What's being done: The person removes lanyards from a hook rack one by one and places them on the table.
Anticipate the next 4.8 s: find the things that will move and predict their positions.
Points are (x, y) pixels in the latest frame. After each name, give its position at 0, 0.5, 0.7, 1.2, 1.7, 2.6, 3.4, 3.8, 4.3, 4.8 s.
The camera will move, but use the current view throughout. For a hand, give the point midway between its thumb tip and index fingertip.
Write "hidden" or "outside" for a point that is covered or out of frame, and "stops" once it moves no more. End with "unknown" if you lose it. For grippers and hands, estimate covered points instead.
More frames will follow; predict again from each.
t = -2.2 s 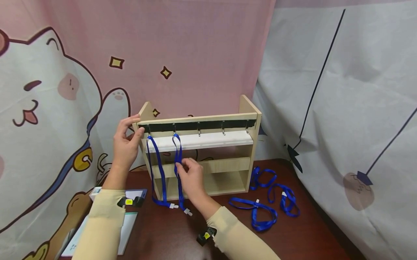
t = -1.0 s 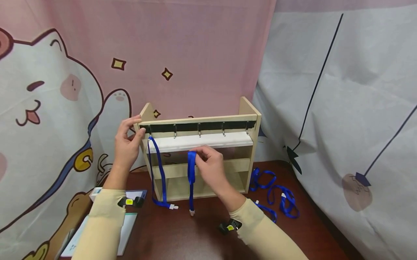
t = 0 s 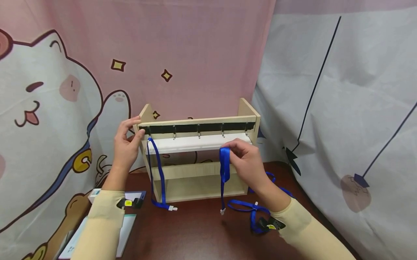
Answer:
blue lanyard with white clip: (224, 172) (237, 177) (236, 181) (224, 189) (219, 191) (228, 206) (216, 212) stops
right hand: (227, 150) (239, 156) (239, 160) (230, 169) (226, 171) (230, 194) (222, 208) stops

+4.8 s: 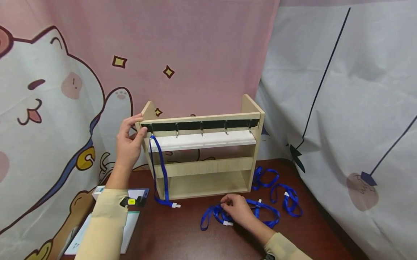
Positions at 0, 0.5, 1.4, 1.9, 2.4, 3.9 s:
blue lanyard with white clip: (164, 173) (164, 173) (164, 173) (158, 167) (153, 163) (158, 179)
right hand: (225, 206) (224, 204) (170, 170) (159, 164) (154, 166) (159, 163)

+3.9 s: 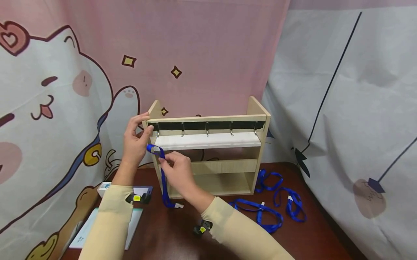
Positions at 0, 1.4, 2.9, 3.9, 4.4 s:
blue lanyard with white clip: (163, 177) (195, 177) (183, 196) (190, 215) (191, 219)
right hand: (164, 161) (196, 155) (185, 176) (189, 195) (191, 201)

